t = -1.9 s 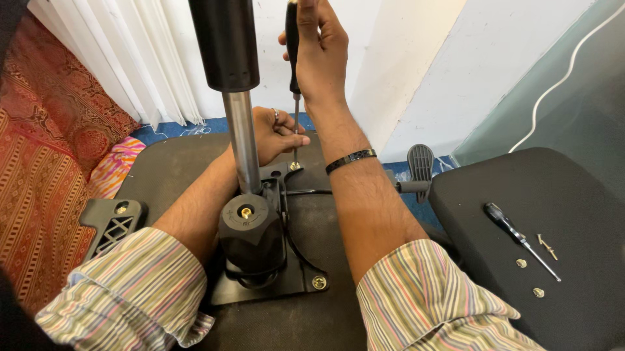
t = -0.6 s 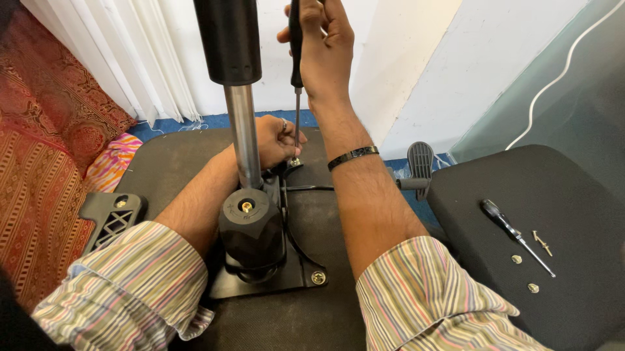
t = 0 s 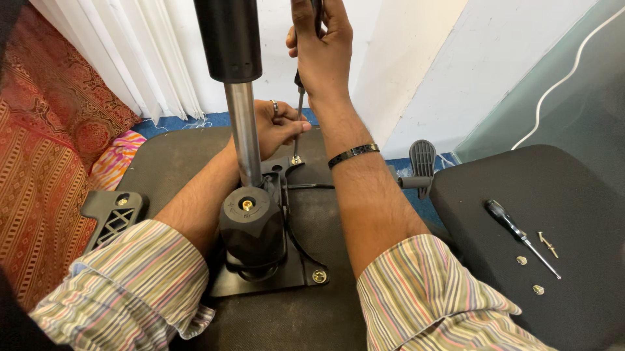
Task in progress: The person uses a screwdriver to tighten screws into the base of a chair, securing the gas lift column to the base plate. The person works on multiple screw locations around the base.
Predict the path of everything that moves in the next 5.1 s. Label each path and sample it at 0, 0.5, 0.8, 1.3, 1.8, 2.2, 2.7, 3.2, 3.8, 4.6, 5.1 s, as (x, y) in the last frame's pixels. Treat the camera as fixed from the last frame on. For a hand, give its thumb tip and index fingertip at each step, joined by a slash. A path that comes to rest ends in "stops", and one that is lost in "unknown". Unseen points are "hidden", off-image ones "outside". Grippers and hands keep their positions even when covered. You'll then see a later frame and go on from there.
long black-handled screwdriver: (301, 88) (293, 87) (298, 88) (294, 85) (297, 86) (298, 87) (294, 83) (288, 84) (294, 83) (296, 92) (299, 80)
left hand: (307, 125)/(299, 125) (305, 127)/(293, 125) (307, 129)/(298, 126) (305, 133)/(296, 130) (307, 137)/(299, 135) (306, 139)/(298, 139) (304, 142)/(297, 139) (303, 146)/(286, 147) (300, 145)/(292, 147) (303, 149)/(296, 145) (303, 140)/(299, 137)
right hand: outside/(294, 6) outside/(288, 19) outside/(288, 8) outside/(287, 2) (285, 4)/(291, 0) (290, 0)/(296, 3) outside/(288, 5) (264, 15)/(276, 8) (279, 7)/(289, 3) (311, 6)/(292, 7) outside/(302, 5)

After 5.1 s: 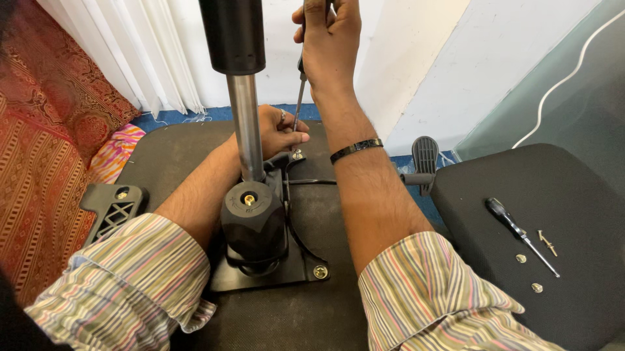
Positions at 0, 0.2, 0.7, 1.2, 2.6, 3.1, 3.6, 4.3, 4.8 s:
left hand: (306, 136)/(301, 133) (303, 132)/(305, 130) (299, 133)/(304, 134) (305, 136)/(303, 133) (307, 136)/(303, 136) (303, 136)/(298, 135) (305, 131)/(302, 135) (295, 151)/(305, 140) (293, 150)/(302, 144)
right hand: outside outside/(318, 12) outside/(319, 2) outside/(314, 3) outside/(303, 1) outside outside/(299, 1) outside outside/(306, 1)

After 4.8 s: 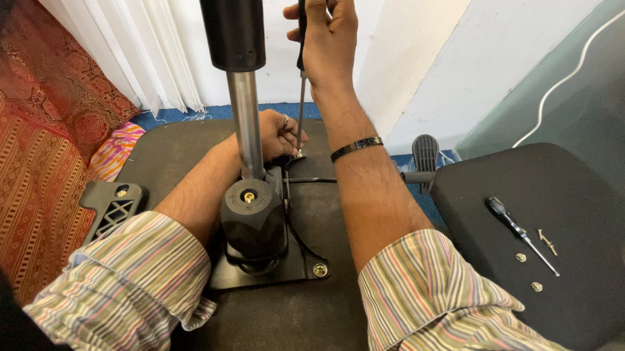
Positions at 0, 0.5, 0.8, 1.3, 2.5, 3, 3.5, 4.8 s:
long black-handled screwdriver: (303, 73) (306, 75) (312, 68) (331, 57) (283, 62) (301, 38) (408, 24) hidden
left hand: (291, 149)/(300, 142) (294, 151)/(304, 139) (299, 153)/(302, 142) (298, 154)/(303, 151) (251, 61)/(250, 62) (263, 43)/(273, 41) (341, 71)/(342, 58) (350, 84)/(353, 80)
right hand: outside outside outside outside/(345, 0) (266, 69)/(265, 58) (278, 43)/(286, 37) (385, 23)/(391, 14) (525, 234)/(524, 222)

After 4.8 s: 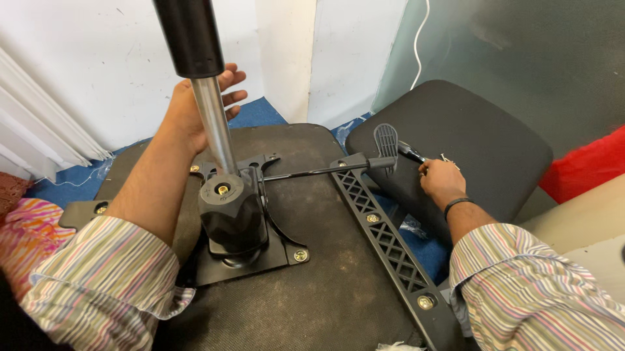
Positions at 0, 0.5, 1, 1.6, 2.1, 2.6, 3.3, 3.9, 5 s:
long black-handled screwdriver: hidden (449, 119) (311, 109) (95, 93) (85, 99) (72, 97) (87, 97) stops
brass screw: (194, 169) (194, 169) (194, 169) (194, 169) (12, 144) outside (12, 141) (10, 136) (11, 146)
left hand: (226, 73)/(232, 71) (161, 81)/(165, 73) (149, 120)/(161, 124) (114, 159)/(116, 157) (111, 155)/(117, 156) (104, 157)/(109, 161) (125, 154)/(126, 157) (117, 156)/(115, 158) (106, 143)/(113, 142)
right hand: (423, 177)/(421, 168) (434, 55)/(450, 34) unknown

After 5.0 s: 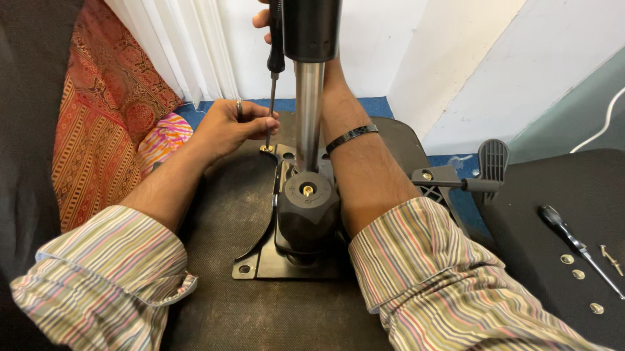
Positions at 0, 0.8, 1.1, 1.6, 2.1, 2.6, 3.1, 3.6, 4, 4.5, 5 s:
long black-handled screwdriver: (274, 74) (271, 73) (270, 73) (273, 68) (263, 70) (272, 72) (263, 66) (270, 68) (274, 69) (270, 67) (266, 69)
left hand: (271, 120)/(275, 120) (273, 128)/(273, 127) (269, 120)/(272, 116) (269, 114)/(271, 111) (262, 112)/(267, 109) (266, 107)/(270, 104) (264, 108)/(266, 103) (270, 109)/(273, 106) (267, 108)/(272, 107) (265, 112)/(271, 110) (264, 115)/(269, 110)
right hand: (288, 8)/outside outside/(276, 3) outside outside outside outside outside outside outside/(283, 1) outside outside/(268, 10)

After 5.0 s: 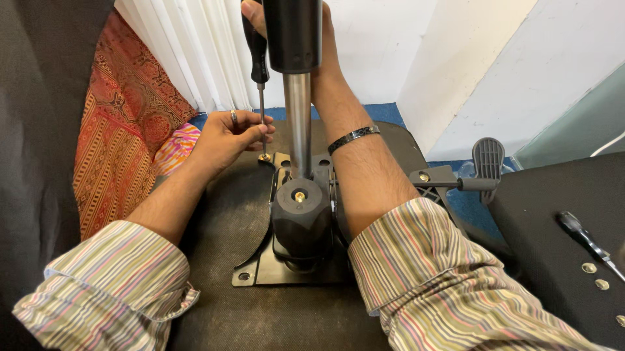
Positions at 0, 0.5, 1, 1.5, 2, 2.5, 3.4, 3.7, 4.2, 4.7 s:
left hand: (262, 127)/(268, 122) (265, 128)/(269, 126) (260, 129)/(263, 127) (265, 137)/(267, 136) (265, 136)/(266, 137) (266, 138)/(264, 134) stops
right hand: (243, 10)/(261, 28) (250, 11)/(269, 33) (227, 20)/(247, 21) (234, 17)/(250, 15) (231, 19)/outside (237, 15)/(237, 5) (242, 18)/(242, 21) (226, 20)/(245, 27) (234, 12)/outside (232, 13)/(232, 23)

